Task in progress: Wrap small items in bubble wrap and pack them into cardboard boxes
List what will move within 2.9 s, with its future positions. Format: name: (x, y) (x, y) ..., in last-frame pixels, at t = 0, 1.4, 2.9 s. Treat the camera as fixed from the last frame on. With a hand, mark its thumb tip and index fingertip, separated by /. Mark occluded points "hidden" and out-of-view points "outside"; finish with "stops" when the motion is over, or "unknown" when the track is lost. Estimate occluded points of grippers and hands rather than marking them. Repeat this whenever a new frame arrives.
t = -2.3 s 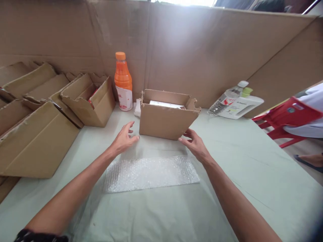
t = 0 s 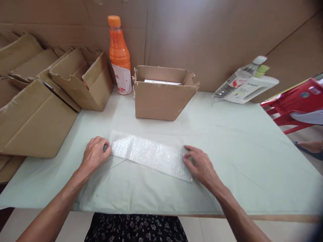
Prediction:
clear bubble wrap sheet: (150, 155) (144, 161) (144, 154)
left hand: (106, 147)/(107, 146) (132, 186)/(134, 177) (126, 170)/(121, 154)
right hand: (186, 158)/(185, 158) (170, 195)/(170, 180) (146, 166)/(142, 159)

